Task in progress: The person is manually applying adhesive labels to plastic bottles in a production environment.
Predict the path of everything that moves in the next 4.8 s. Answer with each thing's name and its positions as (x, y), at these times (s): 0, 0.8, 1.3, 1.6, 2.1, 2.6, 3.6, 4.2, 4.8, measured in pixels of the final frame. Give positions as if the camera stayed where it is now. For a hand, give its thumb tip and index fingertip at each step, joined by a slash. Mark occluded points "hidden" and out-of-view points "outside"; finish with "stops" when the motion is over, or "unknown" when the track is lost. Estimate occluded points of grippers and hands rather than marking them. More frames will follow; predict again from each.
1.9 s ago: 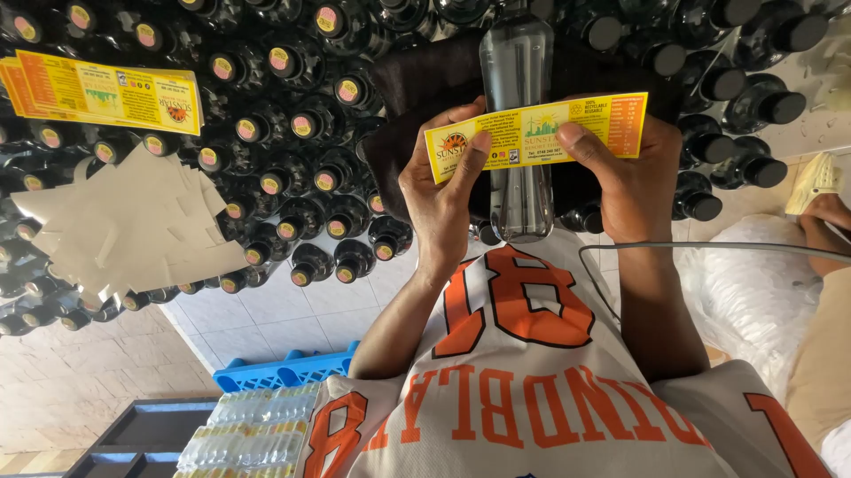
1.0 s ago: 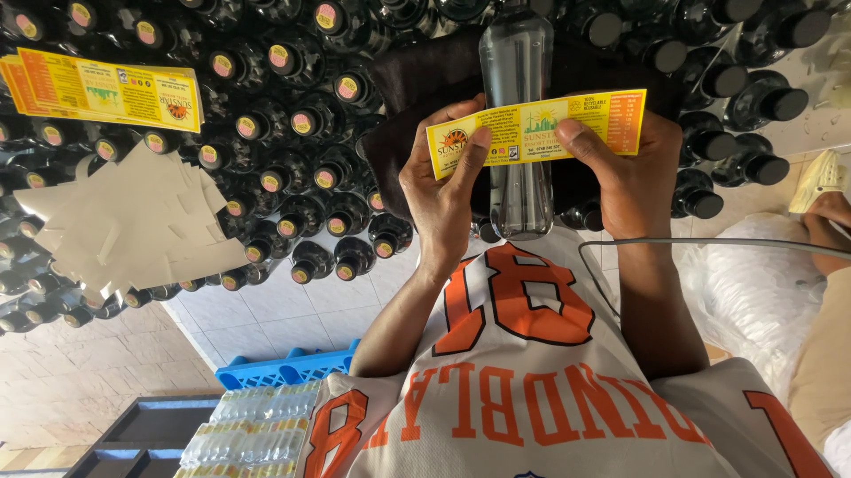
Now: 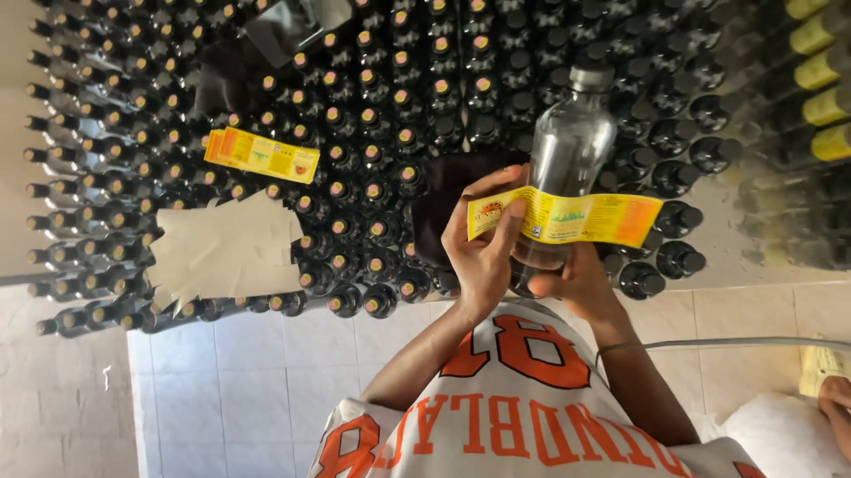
clear plastic bottle with black cap: (565, 170) (591, 199) (522, 212) (517, 212) (550, 181) (548, 188) (568, 204) (577, 200) (599, 196)
yellow adhesive label: (564, 216) (584, 250) (542, 249) (535, 249) (566, 200) (557, 213) (578, 218) (591, 213) (613, 208)
left hand: (526, 200)/(513, 193) (542, 216)/(547, 203) (509, 189)/(536, 199) (490, 191)/(526, 187) (541, 207)/(530, 155) (554, 212)/(523, 156) (587, 217)/(548, 152) (598, 206)/(557, 142) (626, 203)/(604, 153)
right hand: (530, 286)/(541, 208) (525, 259)/(557, 214) (524, 244)/(563, 202) (525, 259)/(551, 198) (532, 264)/(541, 217) (542, 262)/(569, 206) (570, 258)/(624, 216) (582, 249)/(635, 215) (614, 246)/(659, 215)

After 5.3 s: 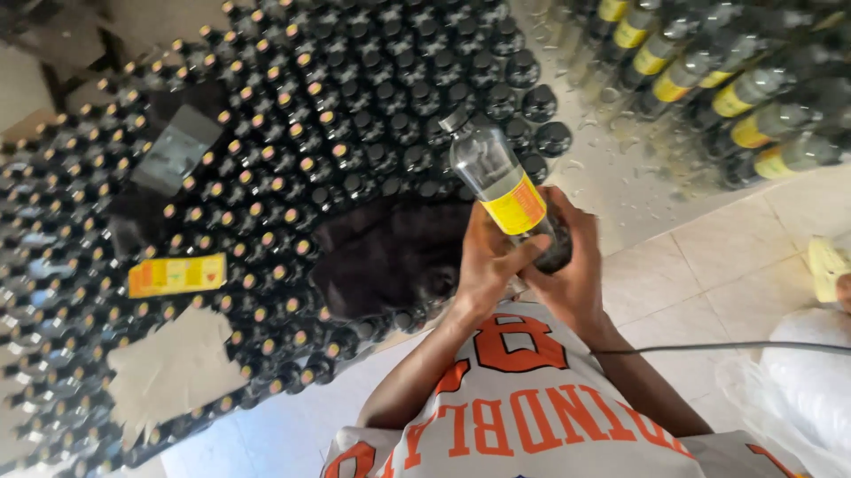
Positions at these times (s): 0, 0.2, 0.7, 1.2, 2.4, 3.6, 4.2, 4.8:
clear plastic bottle with black cap: (505, 190) (538, 182) (706, 176) (708, 104) hidden hidden hidden hidden
yellow adhesive label: (515, 207) (539, 218) (677, 186) (696, 112) hidden hidden hidden hidden
clear plastic bottle with black cap: (552, 138) (552, 138) (552, 138) (552, 138) (571, 139) (385, 247) stops
left hand: (554, 244)/(513, 183) (574, 240)/(528, 186) (650, 248)/(629, 170) (457, 244)/(439, 223) (388, 282)/(378, 261) (357, 259)/(332, 229) (231, 287)/(204, 275) (186, 297)/(182, 290)
right hand: (517, 254)/(551, 195) (603, 239)/(623, 176) (748, 150)/(763, 137) (730, 83)/(743, 72) (566, 179)/(604, 139) (384, 268)/(413, 239) (432, 239)/(431, 225) (433, 241)/(430, 226)

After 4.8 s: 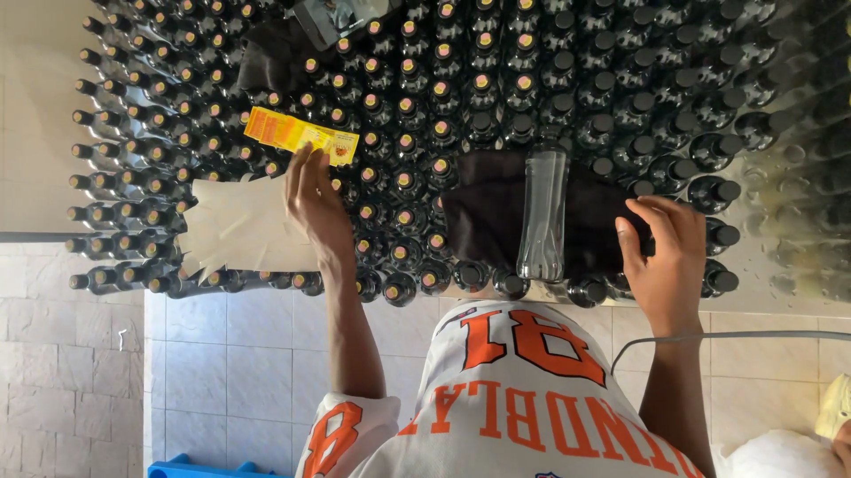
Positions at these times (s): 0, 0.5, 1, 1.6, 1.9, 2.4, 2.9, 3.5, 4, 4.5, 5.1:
yellow adhesive label: (306, 138) (581, 216) (608, 243) (557, 222) (570, 261) (596, 227) (593, 250) (520, 236) (544, 247) (555, 244) (519, 223)
white label backing paper: hidden (583, 217) (610, 243) (559, 222) (573, 262) (597, 227) (538, 230) (480, 232) (520, 253) (522, 248) (463, 231)
left hand: (325, 160)/(323, 150) (566, 230)/(557, 212) (583, 233)/(578, 215) (537, 215)/(529, 187) (569, 235)/(551, 187) (589, 256)/(599, 231) (547, 259)/(584, 233) (452, 222)/(481, 211) (512, 233)/(531, 216) (502, 219)/(528, 219) (419, 216)/(461, 205)
right hand: (621, 220)/(628, 203) (562, 233)/(590, 197) (585, 245)/(601, 218) (628, 257)/(631, 251) (627, 249)/(632, 228) (652, 237)/(647, 232) (562, 267)/(553, 258) (542, 239)/(536, 222) (540, 256)/(521, 235) (551, 255)/(533, 233) (550, 237)/(546, 220)

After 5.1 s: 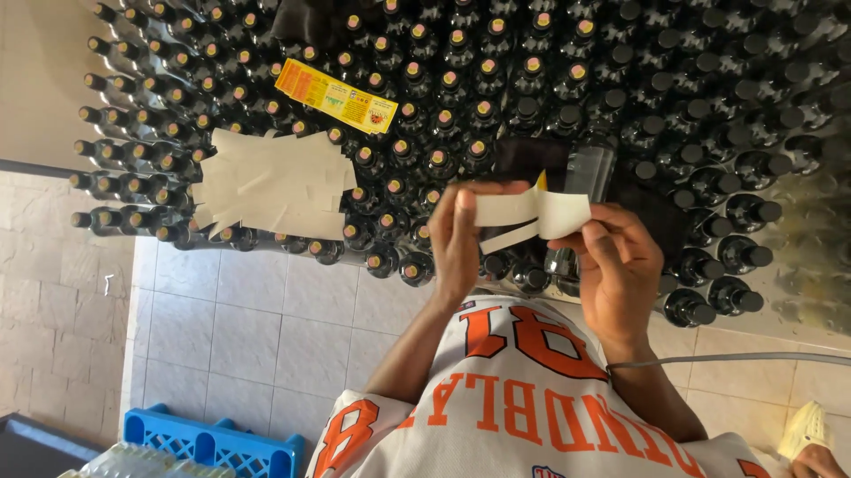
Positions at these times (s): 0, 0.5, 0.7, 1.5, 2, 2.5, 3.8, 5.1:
yellow adhesive label: (561, 212) (543, 221) (532, 227) (696, 216) (649, 222) (583, 202) (601, 198) (597, 195)
white label backing paper: (505, 212) (504, 211) (482, 200) (242, 166) hidden hidden hidden hidden
left hand: (464, 190)/(506, 186) (543, 236)/(547, 161) (506, 192)/(541, 184) (224, 158)/(199, 166) (594, 266)/(597, 220) (540, 201)/(541, 192) (573, 187)/(563, 168) (570, 186)/(564, 170)
right hand: (589, 231)/(587, 213) (568, 237)/(565, 220) (560, 238)/(558, 225) (729, 239)/(741, 228) (675, 252)/(689, 232) (617, 265)/(584, 270) (614, 201)/(620, 202) (614, 198)/(617, 194)

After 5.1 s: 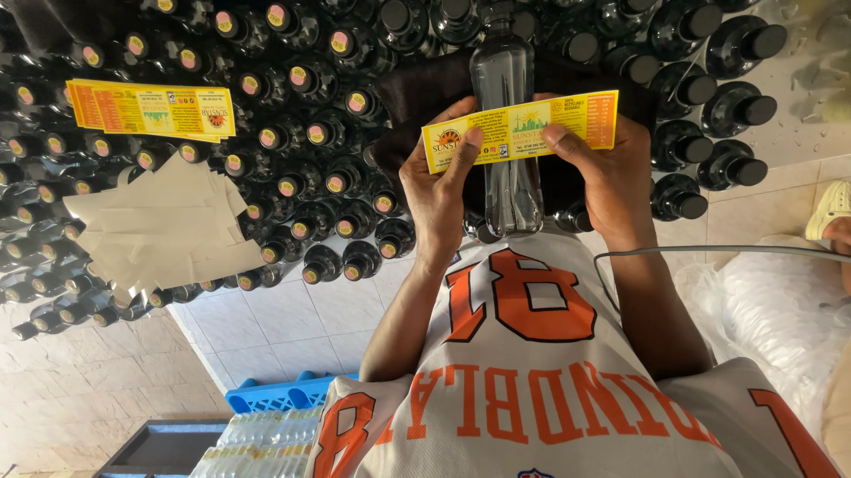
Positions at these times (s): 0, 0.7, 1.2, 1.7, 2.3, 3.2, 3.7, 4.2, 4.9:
clear plastic bottle with black cap: (507, 127) (507, 127) (509, 136) (600, 96) (653, 93) (477, 250) (472, 176) (492, 129) (515, 143)
yellow adhesive label: (520, 130) (519, 131) (518, 131) (579, 187) (617, 177) (532, 286) (528, 220) (535, 163) (545, 191)
left hand: (480, 134)/(469, 107) (480, 133)/(468, 107) (484, 131)/(466, 99) (525, 207)/(506, 174) (531, 234)/(513, 208) (458, 318)/(529, 248) (406, 198)/(457, 145) (521, 200)/(453, 108) (547, 215)/(501, 129)
right hand: (541, 129)/(546, 115) (538, 129)/(543, 118) (533, 129)/(545, 122) (523, 244)/(553, 123) (532, 197)/(565, 126) (504, 218)/(542, 182) (490, 254)/(505, 190) (509, 242)/(512, 176) (521, 249)/(551, 171)

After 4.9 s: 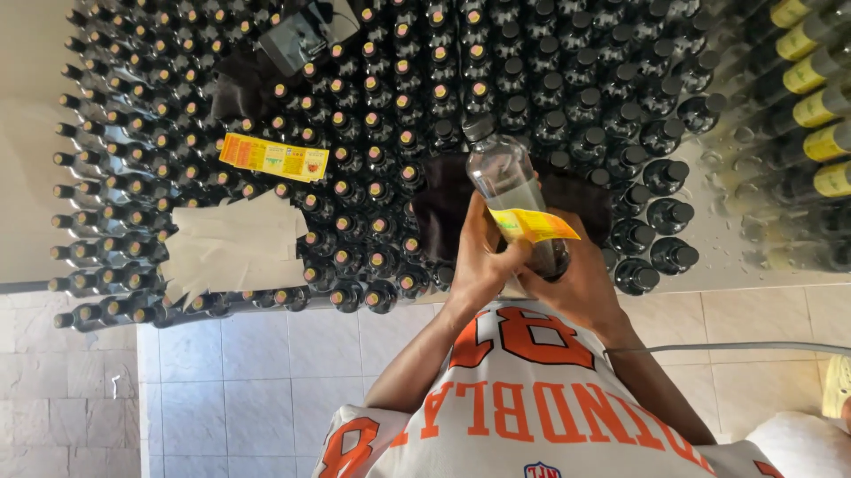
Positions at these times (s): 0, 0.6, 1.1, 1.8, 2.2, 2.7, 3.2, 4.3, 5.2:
clear plastic bottle with black cap: (513, 197) (523, 197) (521, 201) (517, 202) (529, 197) (526, 196) (525, 204) (848, 336) outside
yellow adhesive label: (532, 226) (539, 222) (537, 226) (523, 218) (536, 212) (535, 209) (537, 217) (792, 321) outside
left hand: (532, 240)/(504, 181) (539, 217)/(505, 164) (532, 211)/(511, 164) (531, 204)/(529, 176) (557, 232)/(541, 179) (552, 229)/(520, 165) (544, 205)/(491, 146) (755, 359)/(795, 256) (554, 222)/(556, 210)
right hand: (513, 271)/(537, 215) (522, 259)/(562, 213) (517, 256)/(561, 212) (517, 277)/(563, 196) (529, 270)/(585, 189) (530, 265)/(592, 196) (532, 270)/(595, 203) outside outside

